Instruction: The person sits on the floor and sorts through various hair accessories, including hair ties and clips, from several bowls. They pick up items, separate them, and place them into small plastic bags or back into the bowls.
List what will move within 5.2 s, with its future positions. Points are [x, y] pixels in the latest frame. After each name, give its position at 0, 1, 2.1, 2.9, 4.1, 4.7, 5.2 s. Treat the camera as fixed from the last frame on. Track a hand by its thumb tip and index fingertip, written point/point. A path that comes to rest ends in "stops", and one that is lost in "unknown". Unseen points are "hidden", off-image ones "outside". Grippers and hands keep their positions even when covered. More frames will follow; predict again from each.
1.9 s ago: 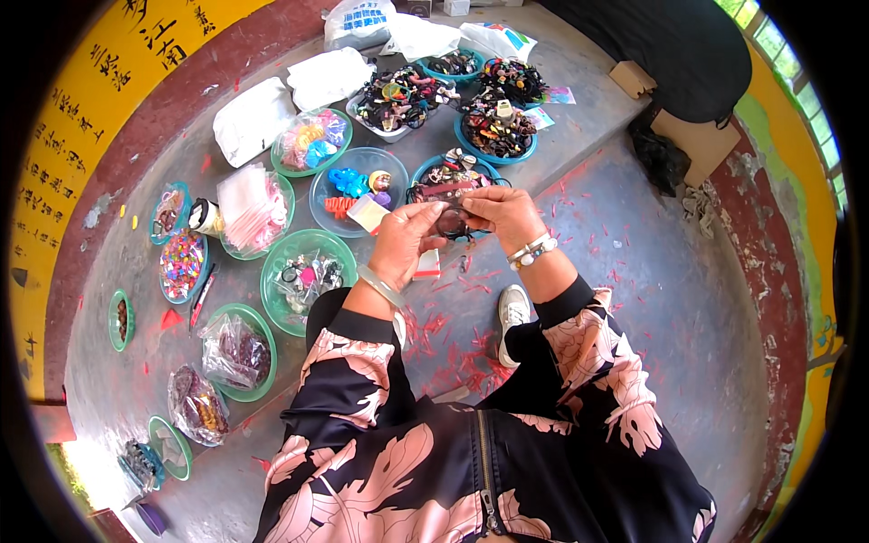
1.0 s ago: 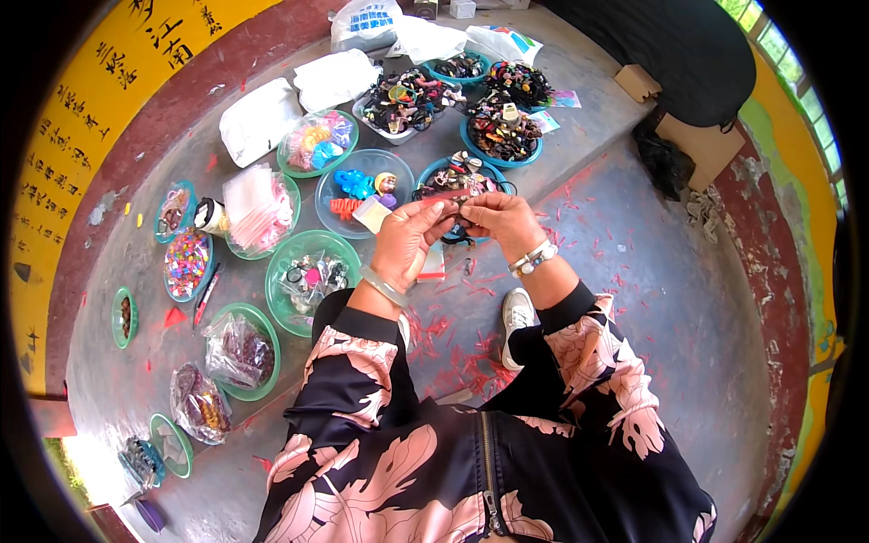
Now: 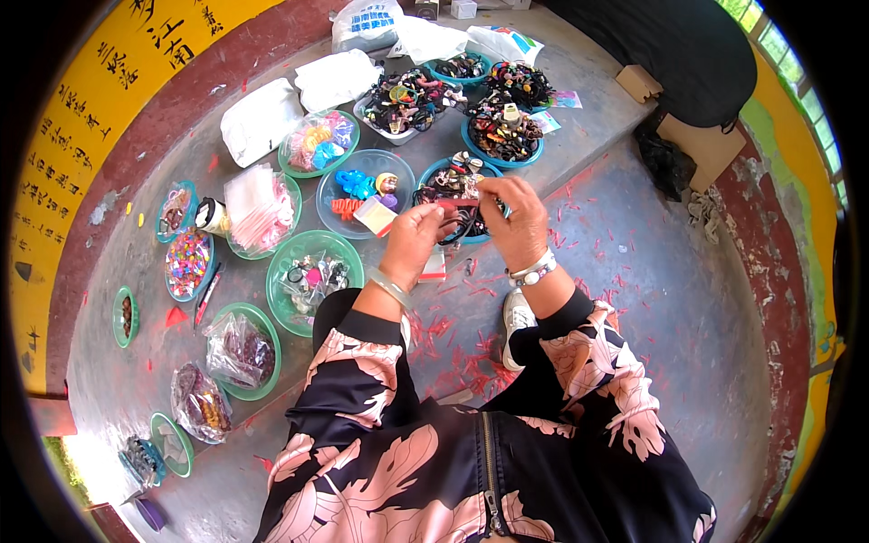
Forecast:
red adhesive backing strip: [458, 202] hidden hidden [483, 202] [614, 197] hidden hidden
left hand: [439, 209]/[452, 209] [456, 228]/[464, 224] [459, 236]/[464, 233] [443, 212]/[457, 212] [437, 212]/[451, 210] unknown
right hand: [484, 197]/[483, 188] [466, 230]/[470, 226] [468, 233]/[468, 226] [494, 192]/[490, 193] [608, 187]/[594, 182] [612, 186]/[609, 179] [612, 218]/[619, 219]

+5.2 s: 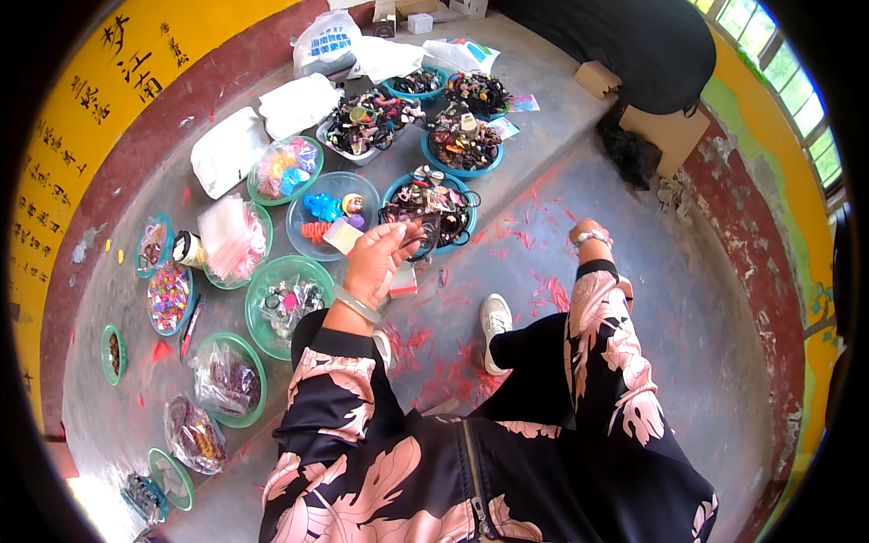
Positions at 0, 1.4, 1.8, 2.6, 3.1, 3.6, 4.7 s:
clear plastic bag with black hair ties: [422, 235] [433, 244] [435, 250] [434, 250] [431, 249] [431, 255] [438, 254]
left hand: [408, 225]/[421, 224] [413, 229]/[423, 224] [414, 234]/[426, 228] [407, 227]/[415, 220] [413, 232]/[416, 231] [420, 235]/[424, 235] [433, 246]/[430, 237]
right hand: [575, 213]/[582, 214] [440, 228]/[438, 225] [444, 231]/[435, 222] [449, 233]/[438, 235] [452, 229]/[440, 226] [432, 236]/[431, 231] [445, 239]/[444, 236]

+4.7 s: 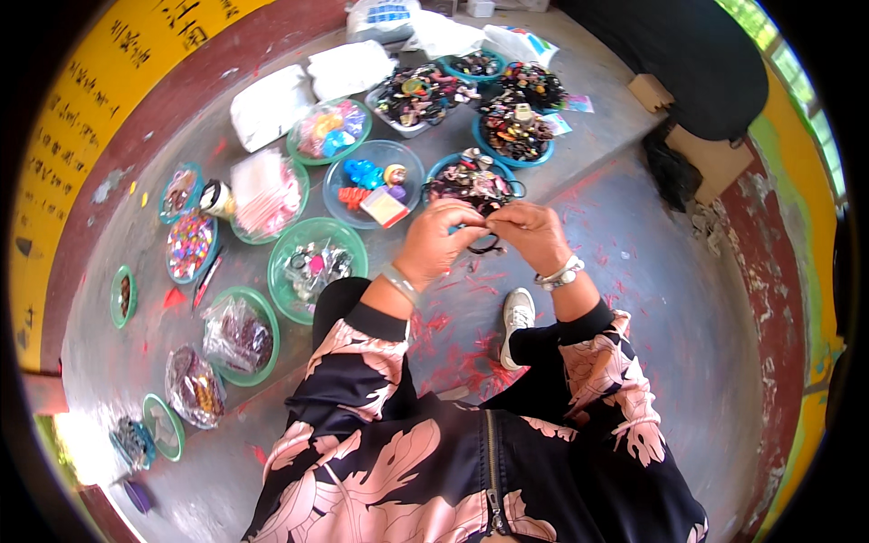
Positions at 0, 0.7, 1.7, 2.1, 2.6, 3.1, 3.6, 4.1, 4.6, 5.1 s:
clear plastic bag with black hair ties: [482, 239] [477, 241] [364, 264] [298, 297] [308, 256] stops
stack of small red-edged plastic bags: [384, 208] [384, 208] [384, 208] [384, 208] [384, 208] [384, 208] [392, 206] [387, 198] [491, 221] [486, 236]
left hand: [482, 229]/[480, 221] [455, 235]/[458, 236] [321, 269]/[331, 265] [276, 309]/[278, 303] [296, 282]/[299, 281] [324, 225]/[337, 232] [380, 206]/[380, 209] [378, 206]/[373, 204] [475, 228]/[477, 216] [477, 221]/[484, 219]
right hand: [495, 225]/[494, 221] [491, 220]/[486, 215] [463, 251]/[454, 257] [462, 252]/[454, 260] [454, 250]/[447, 259] [503, 211]/[490, 216] [513, 216]/[499, 224] [492, 217]/[480, 227] [508, 197]/[503, 196] [497, 208]/[501, 207]

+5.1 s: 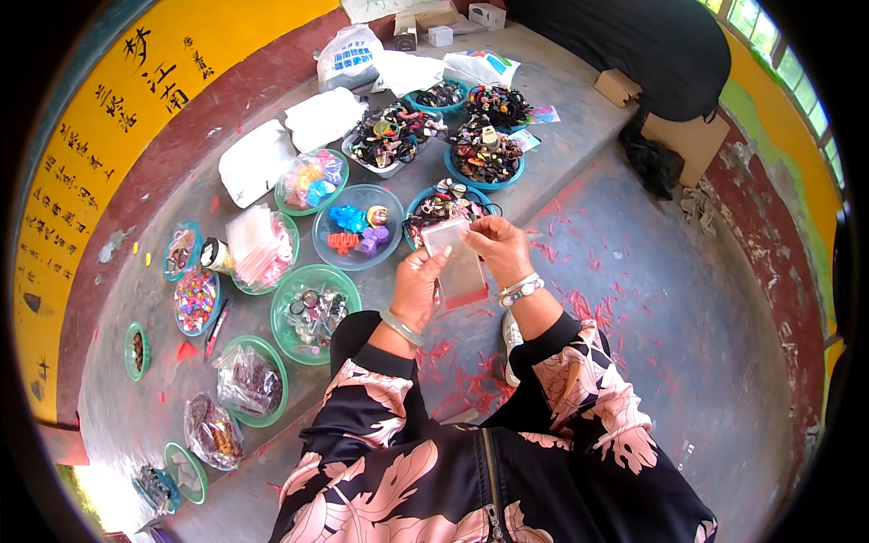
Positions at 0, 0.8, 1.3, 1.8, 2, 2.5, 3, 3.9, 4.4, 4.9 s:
stack of small red-edged plastic bags: [456, 262] [453, 263] [459, 267] [453, 265] [450, 264] [461, 267] [463, 269] [466, 266] [466, 263] [405, 231]
single clear bag with red strip: hidden hidden hidden hidden hidden hidden hidden [475, 248] [480, 238] [510, 231]
left hand: [446, 249]/[453, 246] [447, 253]/[455, 250] [449, 255]/[457, 252] [442, 252]/[453, 245] [440, 252]/[452, 246] [456, 257]/[459, 255] [462, 263]/[468, 257] [458, 258]/[465, 253] [458, 259]/[464, 253] [397, 230]/[401, 226]
right hand: [464, 234]/[469, 232] [465, 236]/[476, 238] [464, 240]/[473, 236] [467, 241]/[474, 241] [462, 243]/[468, 241] [472, 241]/[473, 236] [480, 229]/[485, 226] [504, 209]/[497, 220] [524, 208]/[514, 215] [549, 197]/[539, 200]

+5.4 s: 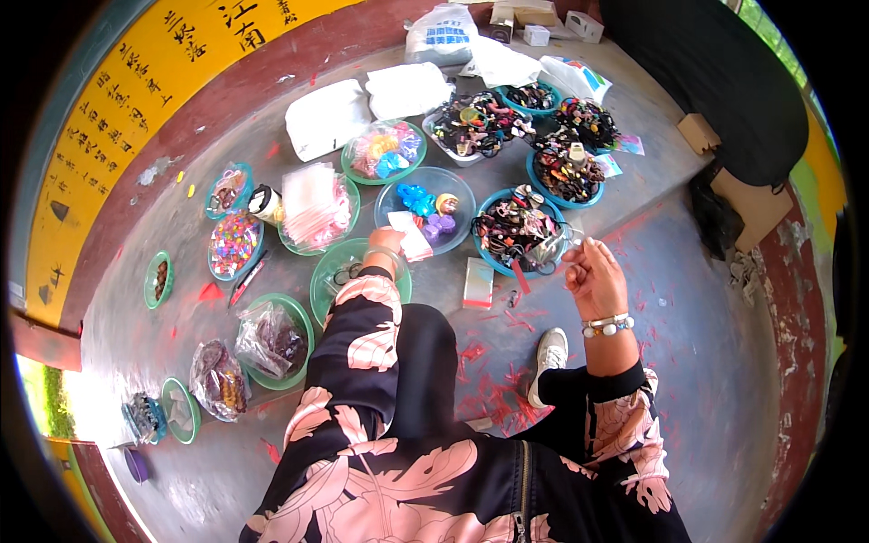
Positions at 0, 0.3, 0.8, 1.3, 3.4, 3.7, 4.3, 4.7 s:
single clear bag with red strip: [543, 254] [537, 254] [537, 282] [524, 262] stops
left hand: [407, 231]/[405, 234] [398, 224]/[390, 219] [529, 286]/[550, 252] [513, 264]/[515, 259] [520, 265]/[532, 274] [521, 267]/[529, 277] [523, 270]/[527, 277] [523, 272]/[521, 275]
right hand: [593, 240]/[585, 246] [576, 241]/[569, 251] [564, 248]/[559, 259] [540, 265]/[541, 263] [550, 260]/[550, 264] [546, 270]/[548, 271] [541, 273]/[545, 272] [540, 272]/[541, 262]

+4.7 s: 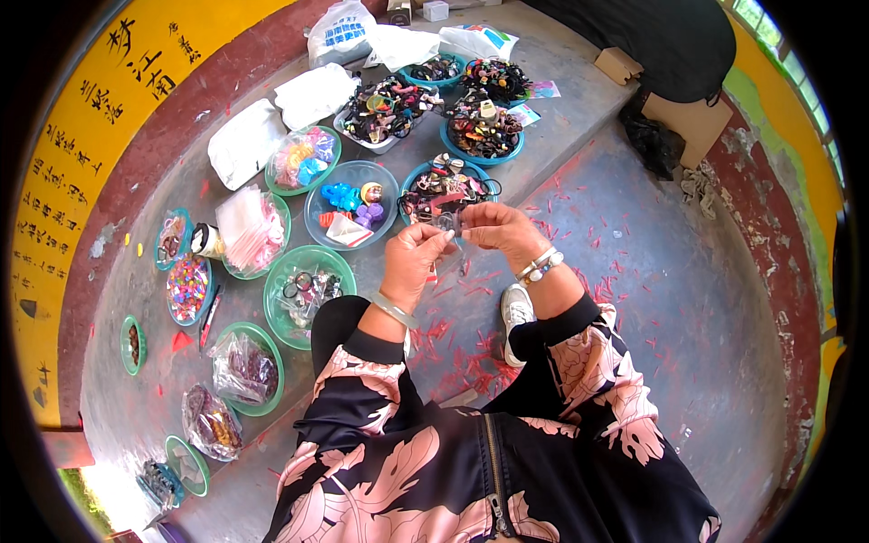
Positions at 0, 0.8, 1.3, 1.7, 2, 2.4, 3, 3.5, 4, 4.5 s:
single clear bag with red strip: [449, 225] [461, 237] [461, 230] [455, 232] [452, 233] [453, 225] [430, 236] [381, 209] [355, 197] [358, 195]
left hand: [449, 234]/[448, 238] [456, 251]/[449, 250] [449, 243]/[450, 236] [438, 234]/[448, 227] [435, 231]/[449, 224] [436, 234]/[441, 226] [429, 233]/[436, 232] [383, 212]/[391, 212] [362, 198]/[367, 198] [365, 198]/[371, 197]
right hand: [466, 230]/[466, 221] [478, 247]/[464, 228] [477, 222]/[476, 228] [478, 221]/[466, 225] [475, 222]/[464, 224] [478, 229]/[475, 220] [447, 262]/[442, 249] [454, 206]/[445, 197] [458, 194]/[462, 191] [448, 192]/[445, 192]

